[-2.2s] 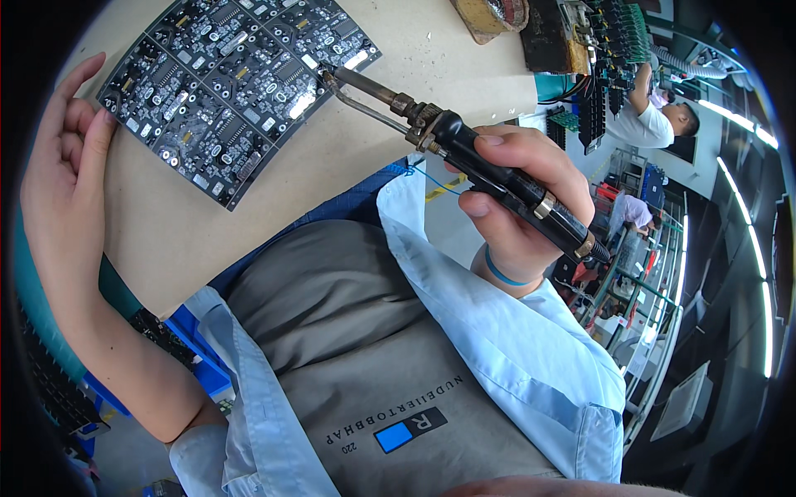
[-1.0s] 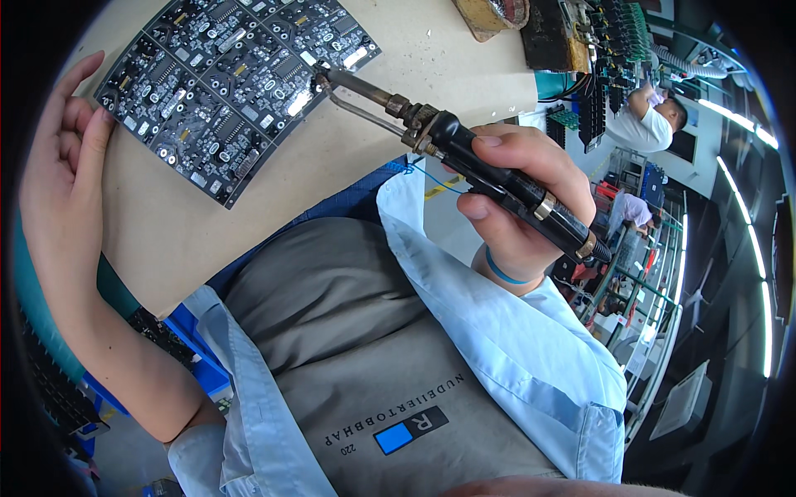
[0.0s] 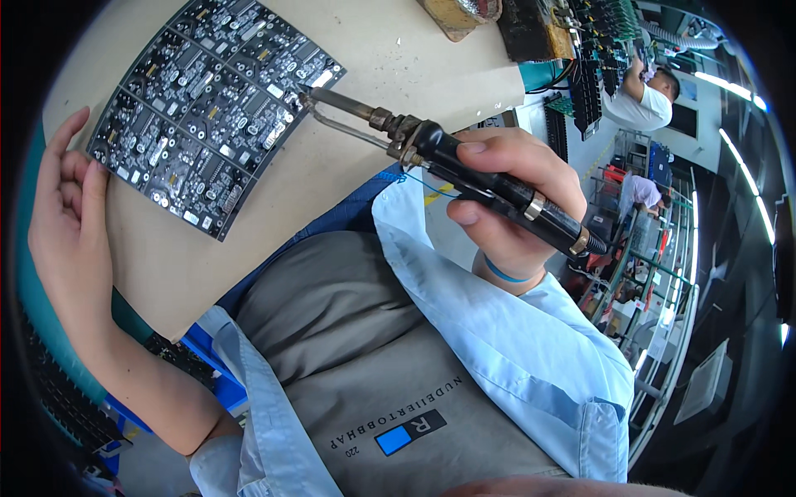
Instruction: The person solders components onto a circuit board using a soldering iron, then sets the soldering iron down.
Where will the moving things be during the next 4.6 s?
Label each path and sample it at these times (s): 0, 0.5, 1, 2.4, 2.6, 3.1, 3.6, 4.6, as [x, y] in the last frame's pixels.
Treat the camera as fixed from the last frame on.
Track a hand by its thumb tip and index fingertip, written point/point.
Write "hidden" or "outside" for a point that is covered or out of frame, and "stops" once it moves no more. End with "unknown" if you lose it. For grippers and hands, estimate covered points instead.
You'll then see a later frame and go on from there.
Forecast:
black soldering iron with solder feed tube: [448, 154] [547, 101] [547, 83] [548, 69] [542, 77] [513, 67] [464, 5] outside
left hand: [93, 165]/[87, 114] [87, 183]/[81, 131] [74, 219]/[64, 170] [79, 213]/[72, 158] [119, 162]/[113, 122] [152, 105]/[145, 82] [136, 213]/[122, 190] unknown
right hand: [437, 206]/[465, 151] [526, 133]/[553, 94] [536, 103]/[550, 78] [546, 100]/[562, 84] [536, 91]/[548, 72] [506, 70]/[504, 60] [480, 24]/[448, 10] [558, 127]/[549, 109]

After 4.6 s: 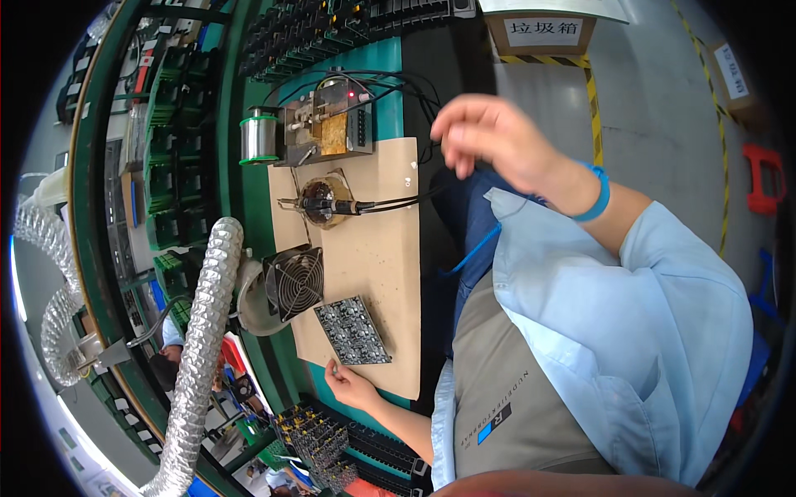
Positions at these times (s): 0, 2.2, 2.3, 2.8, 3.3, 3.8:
right hand: [455, 134]/[438, 136] [401, 220]/[392, 221] [397, 241]/[390, 240] [390, 272]/[386, 268] [405, 291]/[401, 287] [412, 298]/[405, 297]

